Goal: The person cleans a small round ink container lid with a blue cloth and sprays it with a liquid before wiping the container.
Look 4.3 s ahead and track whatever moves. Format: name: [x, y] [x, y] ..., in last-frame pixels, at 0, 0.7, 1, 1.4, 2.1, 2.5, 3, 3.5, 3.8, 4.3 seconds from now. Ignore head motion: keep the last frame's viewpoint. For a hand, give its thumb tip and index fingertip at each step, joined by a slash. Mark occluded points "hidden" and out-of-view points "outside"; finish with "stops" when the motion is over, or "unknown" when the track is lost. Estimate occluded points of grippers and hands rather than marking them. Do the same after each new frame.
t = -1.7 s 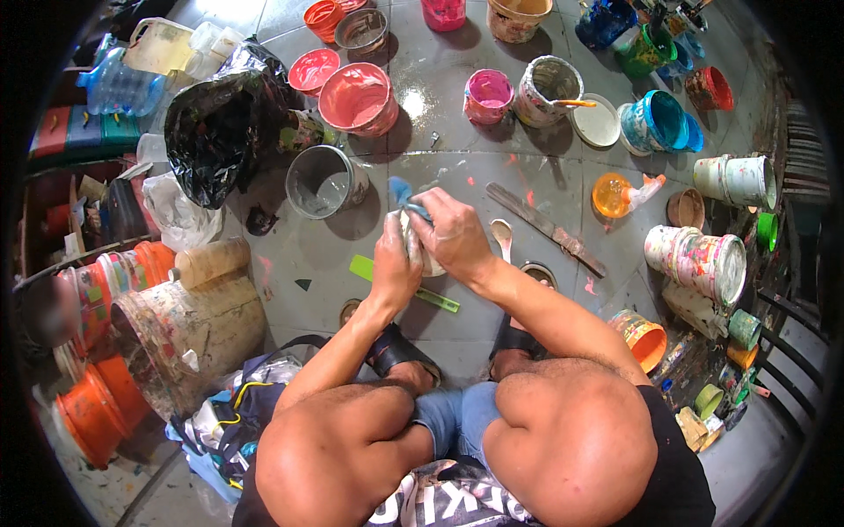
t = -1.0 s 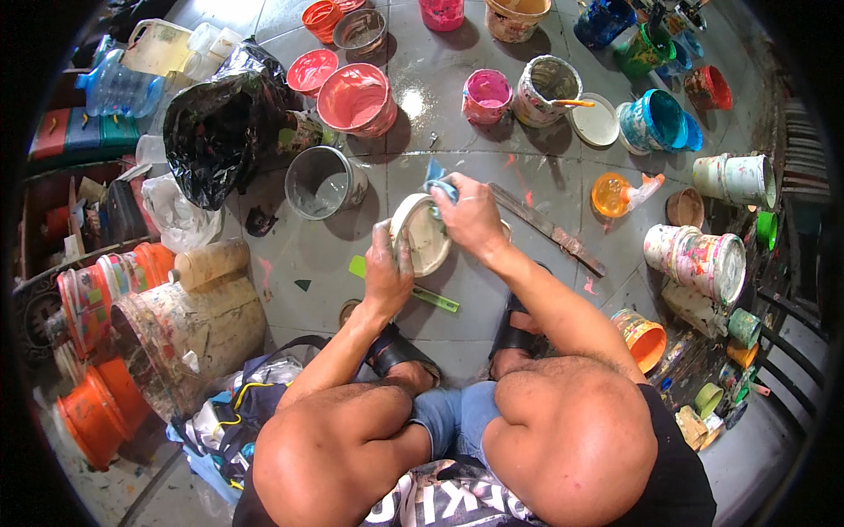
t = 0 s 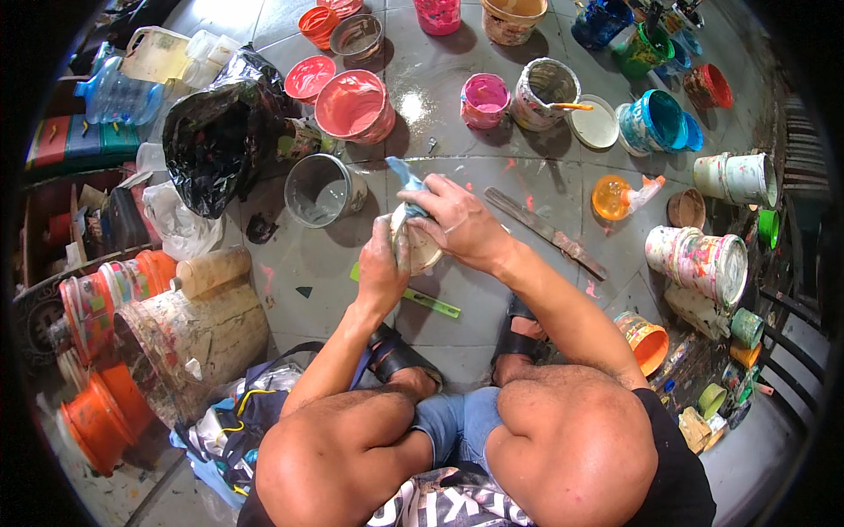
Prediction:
round white container lid: [417, 240] [409, 233] [396, 209] [414, 210] [416, 246] [416, 245] [417, 245] [404, 232] [399, 227] [411, 221]
small stained blue cloth: [409, 184] [446, 222] [442, 210] [460, 199] [430, 212] [430, 215] [418, 215] [430, 211] [434, 219] [427, 218]
left hand: [404, 231]/[397, 216] [393, 236]/[385, 225] [384, 230]/[377, 220] [408, 232]/[397, 215] [403, 221]/[401, 206] [393, 220]/[397, 219] [393, 220]/[395, 221] [374, 218]/[380, 216] [367, 214]/[373, 214] [376, 209]/[380, 208]
right hand: [416, 226]/[409, 197] [429, 222]/[428, 221] [428, 213]/[426, 207] [448, 203]/[451, 191] [437, 233]/[428, 213] [429, 230]/[433, 212] [418, 233]/[422, 218] [430, 239]/[425, 219] [436, 247]/[431, 227] [428, 246]/[420, 226]

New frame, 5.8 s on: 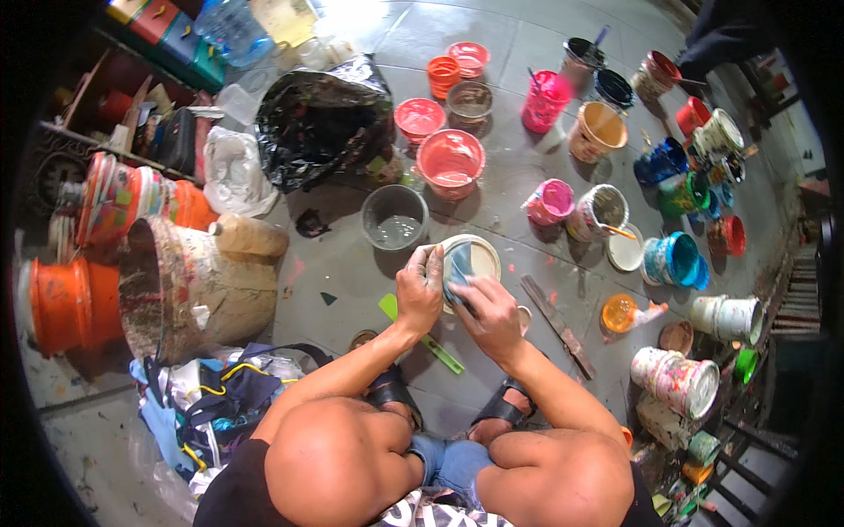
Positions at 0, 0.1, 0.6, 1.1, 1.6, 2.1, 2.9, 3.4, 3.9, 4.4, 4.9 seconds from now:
round white container lid: [468, 270] [457, 272] [449, 276] [482, 302] [484, 297] [467, 288] [467, 292] [463, 300] [451, 282] [449, 290] [460, 290]
small stained blue cloth: [458, 270] [481, 276] [520, 255] [524, 293] [512, 279] [496, 269] [487, 273] [467, 272] [462, 314] [468, 307] [443, 305]
left hand: [438, 248]/[438, 250] [437, 247]/[437, 250] [417, 255]/[423, 263] [475, 295]/[460, 267] [491, 329]/[492, 249] [443, 246]/[486, 257] [446, 255]/[481, 260] [451, 260]/[484, 265] [423, 250]/[466, 253] [422, 259]/[462, 264] [431, 265]/[470, 271]
right hand: [459, 302]/[458, 285] [474, 299]/[473, 282] [513, 264]/[518, 249] [513, 287]/[514, 278] [494, 279]/[501, 264] [487, 284]/[490, 263] [484, 290]/[483, 274] [470, 281]/[471, 264] [470, 322]/[467, 309] [470, 315]/[474, 306] [444, 317]/[447, 305]

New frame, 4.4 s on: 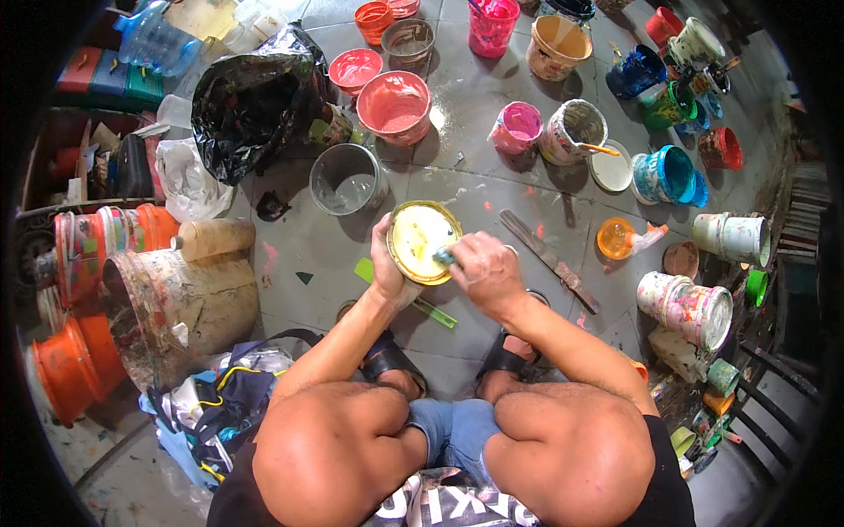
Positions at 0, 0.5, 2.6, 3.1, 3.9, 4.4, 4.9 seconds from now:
round white container lid: [423, 242] [434, 240] [351, 188] stops
small stained blue cloth: [446, 257] [416, 260] [491, 286] [484, 286] [469, 252] [441, 271] [401, 289]
dark crumpled rag: [272, 206] [272, 206] [272, 206] [272, 206] [278, 203] [332, 253] [375, 298]
left hand: [385, 215]/[431, 212] [396, 219]/[442, 218] [377, 138]/[339, 109] [347, 117]/[309, 104] [280, 215]/[268, 207] [327, 260]/[316, 261] [384, 306]/[378, 279]
right hand: [450, 265]/[452, 255] [420, 274]/[420, 260] [489, 288]/[492, 277] [479, 292]/[484, 282] [459, 254]/[462, 236] [434, 275]/[432, 261] [397, 289]/[390, 283]

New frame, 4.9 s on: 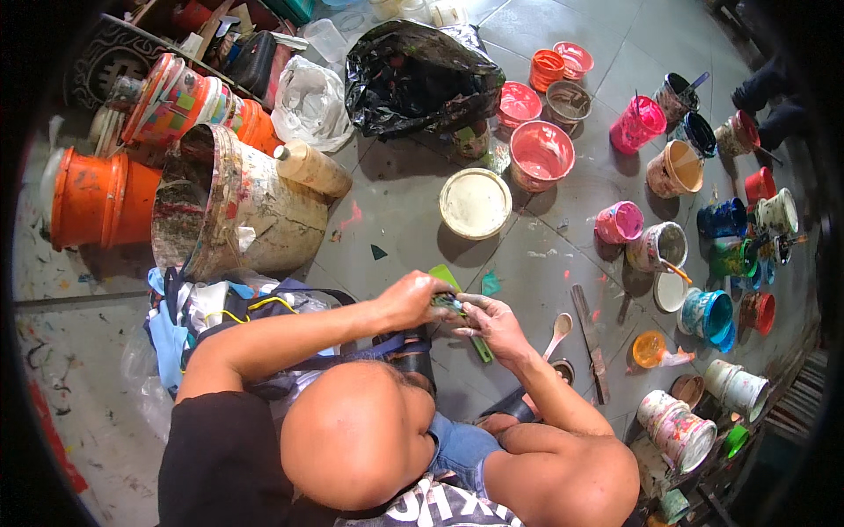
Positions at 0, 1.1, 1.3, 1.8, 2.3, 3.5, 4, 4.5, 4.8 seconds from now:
small stained blue cloth: [458, 307] [409, 84] stops
large light blue cloth: [167, 336] [167, 336] [166, 332] [126, 361] [387, 236] [453, 249] [453, 261] [474, 279] [476, 268]
light blue cloth piece: hidden hidden hidden [143, 380] [359, 276] [421, 266] [429, 247] [368, 260] [436, 253]
left hand: [446, 315]/[450, 289] [159, 329]/[144, 338] [177, 348]/[157, 345] [109, 360]/[102, 371] [307, 244]/[291, 210] [444, 231]/[446, 250] [446, 249]/[445, 257] [355, 242]/[368, 244] [442, 251]/[445, 257]
right hand: [464, 306]/[457, 298] [530, 315]/[524, 301] [531, 311]/[525, 297] [530, 318]/[524, 302] [521, 311]/[518, 276] [456, 283]/[468, 269] [479, 267]/[472, 273] [494, 271]/[497, 249] [474, 282]/[476, 262]

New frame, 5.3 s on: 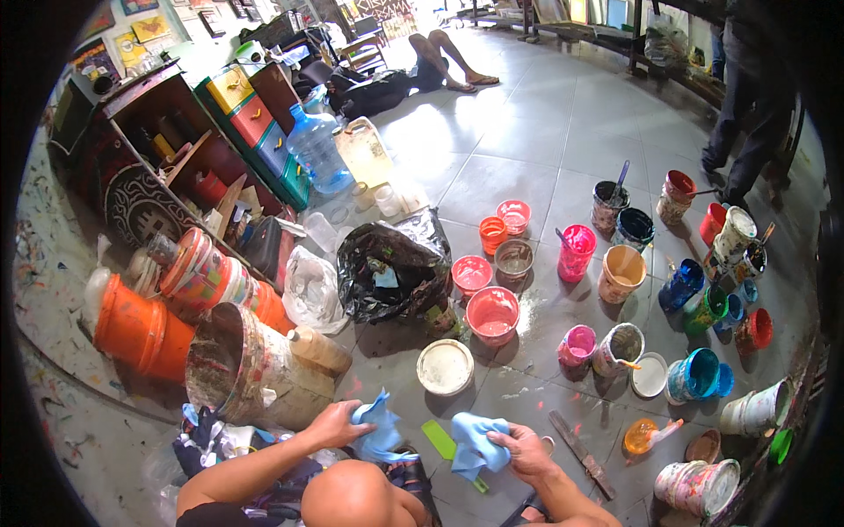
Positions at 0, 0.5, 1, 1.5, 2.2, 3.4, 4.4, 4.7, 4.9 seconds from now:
round white container lid: [444, 366] [444, 366] [426, 381] [436, 421] [449, 426] [443, 426] [448, 444] stops
clear grayish ink container: [446, 378] [446, 378] [449, 390] [462, 419] [465, 422] [462, 421] [465, 442] stops
large light blue cloth: [477, 439] [531, 451] [547, 444] [461, 402] [481, 428] [470, 425] [455, 422] [455, 420] [457, 412]
light blue cloth piece: [377, 430] [356, 427] stops
left hand: [371, 431]/[360, 411] [450, 413]/[464, 354] [440, 396]/[428, 351] [450, 440]/[431, 388] [457, 448]/[448, 393] [453, 449]/[444, 397] [456, 469]/[466, 425] [453, 476]/[473, 441] [447, 475]/[466, 443]
right hand: [486, 436]/[480, 428] [540, 449]/[537, 440] [544, 452]/[548, 437] [472, 422]/[465, 408] [485, 419]/[485, 417] [471, 415]/[474, 424] [463, 410]/[468, 416] [457, 417]/[463, 417] [454, 413]/[458, 412]

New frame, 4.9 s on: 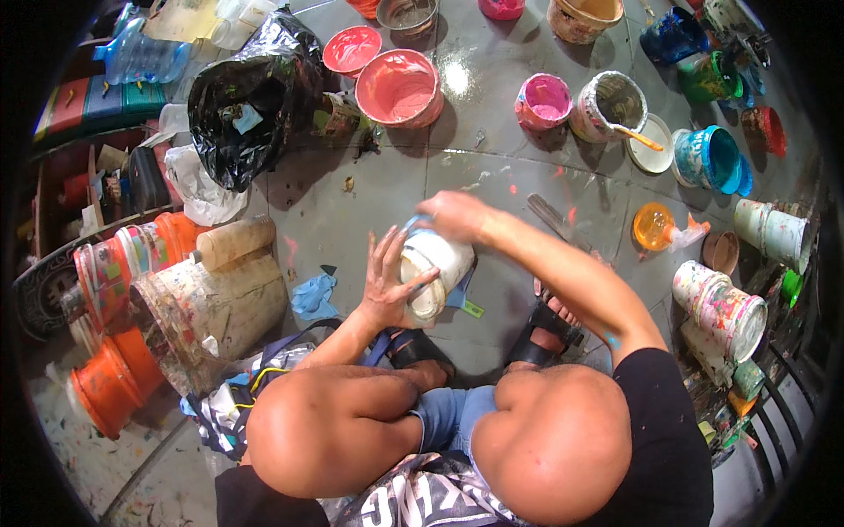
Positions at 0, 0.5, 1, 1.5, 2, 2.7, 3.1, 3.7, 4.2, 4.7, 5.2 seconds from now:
round white container lid: [418, 285] [374, 234] [388, 215] [416, 229] [426, 239] [440, 240] [454, 235] [453, 223] [437, 221] [449, 206] [458, 204]
clear grayish ink container: [442, 260] [410, 220] [412, 193] [426, 226] [429, 246] [443, 245] [455, 244] [456, 231] [440, 230] [451, 215] [460, 212]
large light blue cloth: [415, 224] [487, 194] [459, 206] [466, 193] [426, 206] [437, 210] [442, 195] [476, 201] [448, 195] [463, 211] [468, 219]
left hand: [432, 313]/[438, 272] [404, 236]/[354, 212] [380, 172]/[339, 173] [398, 188]/[369, 160] [398, 172]/[375, 141] [400, 186]/[381, 176] [415, 192]/[385, 171] [403, 209]/[380, 200] [403, 170]/[366, 156] [397, 173]/[374, 165] [428, 165]/[407, 135]
right hand: [412, 228]/[417, 222] [492, 175]/[494, 181] [476, 182]/[473, 180] [479, 193]/[468, 161] [431, 202]/[427, 194] [444, 219]/[450, 208] [454, 204]/[449, 187] [472, 206]/[480, 199] [449, 208]/[460, 200] [461, 213]/[469, 199] [476, 227]/[462, 212]

